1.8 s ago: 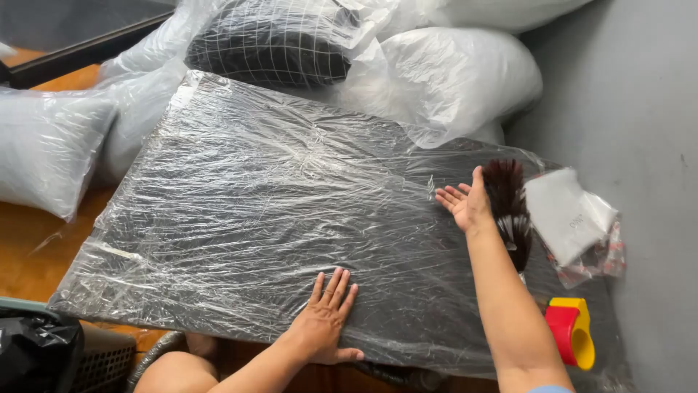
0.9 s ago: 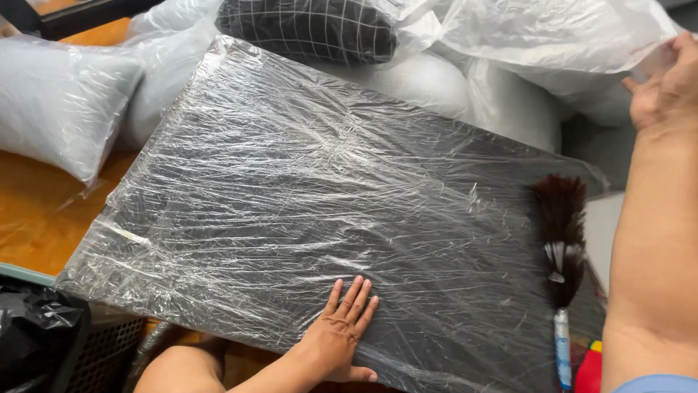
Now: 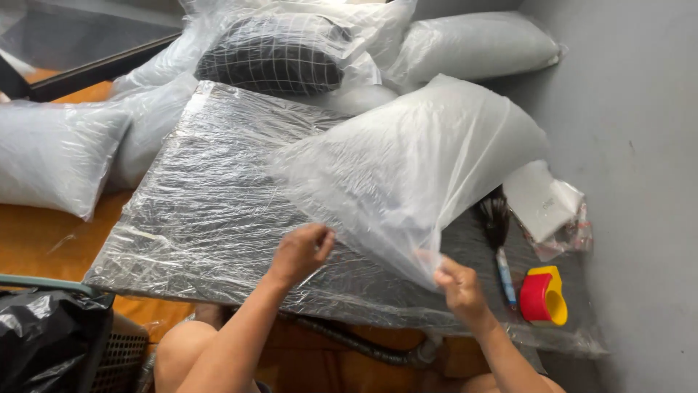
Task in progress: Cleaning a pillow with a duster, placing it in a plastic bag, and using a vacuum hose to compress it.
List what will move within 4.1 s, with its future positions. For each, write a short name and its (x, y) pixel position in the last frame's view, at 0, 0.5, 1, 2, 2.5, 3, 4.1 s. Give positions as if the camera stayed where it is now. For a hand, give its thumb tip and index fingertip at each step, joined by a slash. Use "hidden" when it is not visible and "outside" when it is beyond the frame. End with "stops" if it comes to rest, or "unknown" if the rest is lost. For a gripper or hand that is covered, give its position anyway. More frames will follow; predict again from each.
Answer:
white pillow in clear plastic bag: (420, 158) (424, 202) (421, 200) (356, 242) (348, 215) (326, 207) (324, 205)
brown feather duster with blue handle: (496, 235) (496, 235) (496, 235) (497, 224) (497, 224) (479, 206) (477, 207)
left hand: (333, 239)/(331, 240) (331, 211)/(299, 207) (330, 235)/(317, 222) (391, 335)/(354, 265) (340, 322)/(338, 269) (315, 311)/(266, 246) (309, 316)/(256, 246)
right hand: (438, 273)/(424, 259) (467, 273)/(464, 290) (433, 270)/(447, 250) (474, 270)/(494, 255) (488, 270)/(509, 264) (466, 263)/(465, 259) (476, 260)/(486, 253)

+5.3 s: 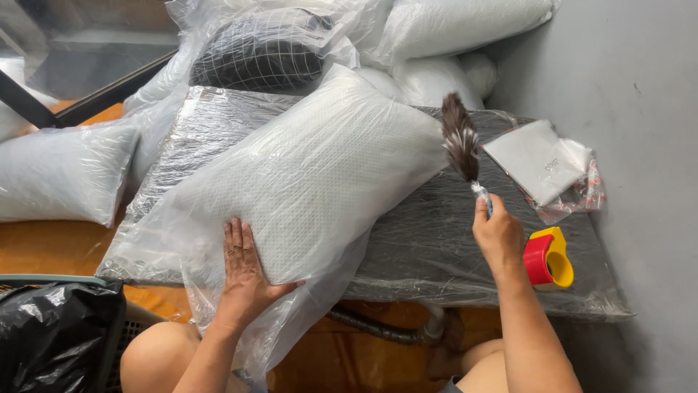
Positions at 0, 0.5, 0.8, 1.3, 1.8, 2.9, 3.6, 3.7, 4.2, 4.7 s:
white pillow in clear plastic bag: (311, 180) (306, 180) (310, 178) (308, 180) (308, 180) (300, 184) (302, 179) (301, 172) (304, 177) (292, 177)
brown feather duster with blue handle: (466, 156) (453, 162) (335, 214) (316, 232) (300, 220) (351, 158) (404, 138) (359, 159) (427, 147) (426, 149)
left hand: (304, 287)/(244, 223) (304, 286)/(242, 222) (301, 285)/(241, 221) (200, 232)/(207, 215) (90, 262)/(128, 234) (312, 292)/(286, 266) (218, 261)/(232, 239) (200, 242)/(205, 223) (183, 226)/(179, 210) (173, 219)/(171, 204)
right hand: (482, 200)/(484, 200) (461, 218)/(469, 224) (379, 284)/(386, 274) (348, 322)/(353, 308) (337, 306)/(335, 298) (411, 216)/(409, 197) (445, 217)/(450, 190) (435, 226)/(436, 198) (454, 220)/(456, 224) (438, 224)/(434, 232)

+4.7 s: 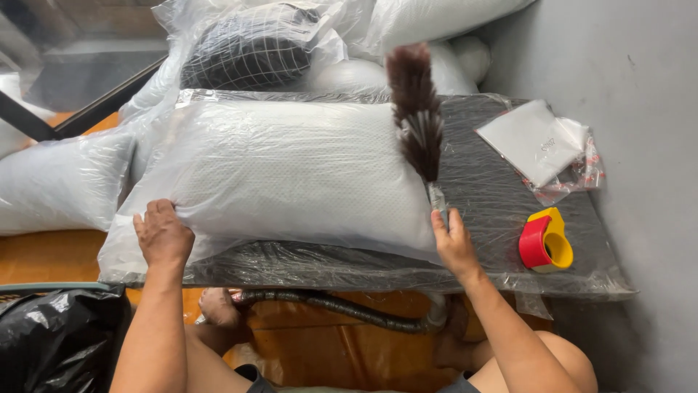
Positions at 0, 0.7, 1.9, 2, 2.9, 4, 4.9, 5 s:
white pillow in clear plastic bag: (292, 175) (297, 202) (280, 211) (281, 212) (279, 221) stops
brown feather duster with blue handle: (421, 140) (403, 166) (235, 356) (241, 351) (398, 152) (377, 200) (360, 208) (389, 212)
left hand: (174, 222)/(171, 208) (196, 195)/(186, 202) (173, 227)/(165, 222) (168, 233)/(165, 227) (182, 222)/(179, 224) stops
right hand: (436, 215)/(434, 222) (445, 228)/(458, 229) (350, 360)/(343, 351) (349, 351)/(345, 341) (426, 205)/(435, 207) (378, 271)/(385, 268) (369, 285)/(375, 281) (380, 264)/(382, 264)

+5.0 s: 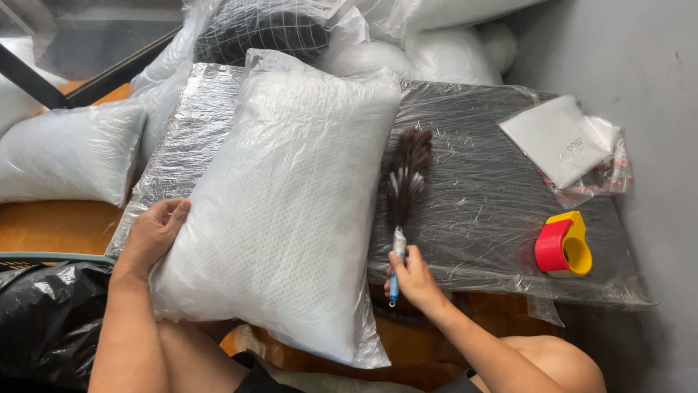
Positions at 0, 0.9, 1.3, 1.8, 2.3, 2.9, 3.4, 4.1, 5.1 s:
white pillow in clear plastic bag: (284, 207) (307, 204) (389, 205) (337, 178) (321, 170) (281, 169) (262, 174) (291, 194) (313, 212)
brown feather duster with blue handle: (404, 202) (406, 168) (528, 80) (412, 89) (257, 275) (258, 274) (273, 276) (401, 164) (354, 204)
left hand: (187, 206)/(186, 207) (216, 182)/(230, 201) (279, 199)/(277, 205) (294, 387)/(352, 328) (189, 204)/(203, 200) (185, 193)/(193, 177) (147, 190)/(153, 179) (145, 177)/(170, 179) (20, 253)/(30, 248)
right hand: (392, 256)/(394, 256) (406, 212)/(396, 221) (495, 221)/(473, 211) (442, 233)/(421, 227) (386, 296)/(391, 281) (358, 268)/(367, 255) (355, 277)/(366, 265) (396, 221)/(389, 237) (418, 256)/(434, 256)

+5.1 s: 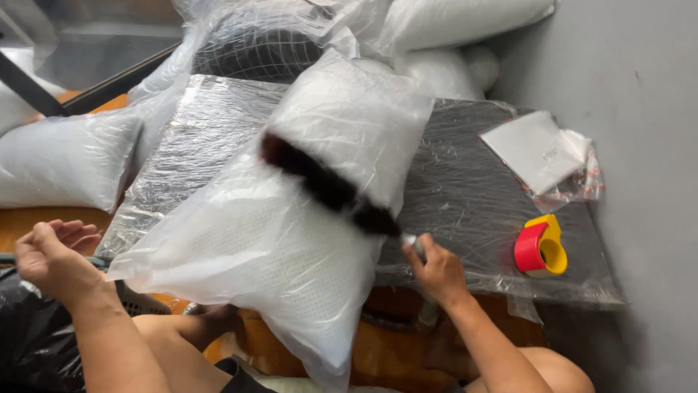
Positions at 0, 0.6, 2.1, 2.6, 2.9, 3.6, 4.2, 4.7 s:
white pillow in clear plastic bag: (311, 207) (318, 204) (293, 165) (293, 162) (295, 160) (317, 156) (312, 160) (309, 156)
brown feather duster with blue handle: (349, 202) (434, 169) (421, 133) (393, 154) (452, 131) (298, 221) (330, 289) (457, 107)
left hand: (41, 229)/(50, 225) (250, 259)/(252, 257) (310, 241)/(298, 240) (316, 249)/(303, 240) (313, 246)/(294, 232) (258, 180)/(232, 175) (206, 162)/(222, 177) (302, 195)/(255, 190)
right hand: (405, 250)/(421, 251) (444, 224)/(454, 234) (445, 209)/(450, 199) (437, 216)/(442, 192) (452, 206)/(469, 203) (380, 275)/(378, 258) (393, 281)/(410, 274) (432, 181)/(448, 177)

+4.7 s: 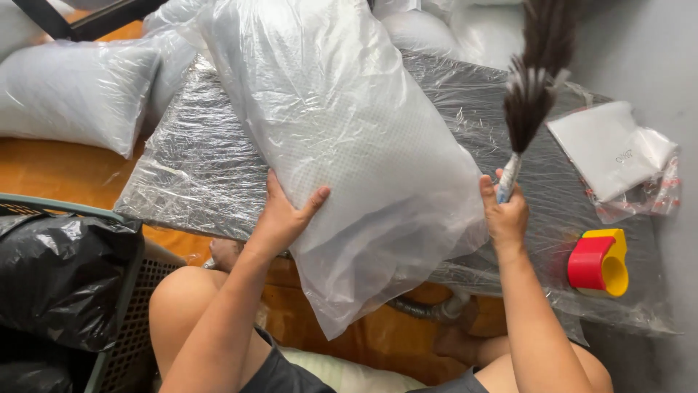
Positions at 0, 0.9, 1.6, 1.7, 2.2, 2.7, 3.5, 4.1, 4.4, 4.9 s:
white pillow in clear plastic bag: (344, 131) (364, 129) (362, 134) (362, 134) (366, 132) (381, 140) (370, 140) (374, 133) (369, 131) (389, 131)
brown feather duster with blue handle: (530, 93) (394, 180) (340, 264) (347, 274) (451, 145) (419, 167) (438, 132) (332, 251) (463, 137) (523, 135)
left hand: (337, 184)/(278, 166) (307, 157)/(264, 134) (199, 136)/(226, 145) (205, 138)/(225, 148) (315, 172)/(283, 184) (332, 175)/(305, 161) (388, 272)/(375, 242) (403, 296)/(376, 255) (373, 265)/(373, 262) (356, 274)/(358, 268)
right hand: (481, 178)/(498, 174) (435, 251)/(436, 256) (418, 293)/(446, 292) (429, 292)/(443, 294) (426, 237)/(440, 252) (420, 257)/(439, 275) (474, 225)/(479, 196) (414, 279)/(407, 249) (481, 228)/(489, 220) (524, 209)/(529, 218)

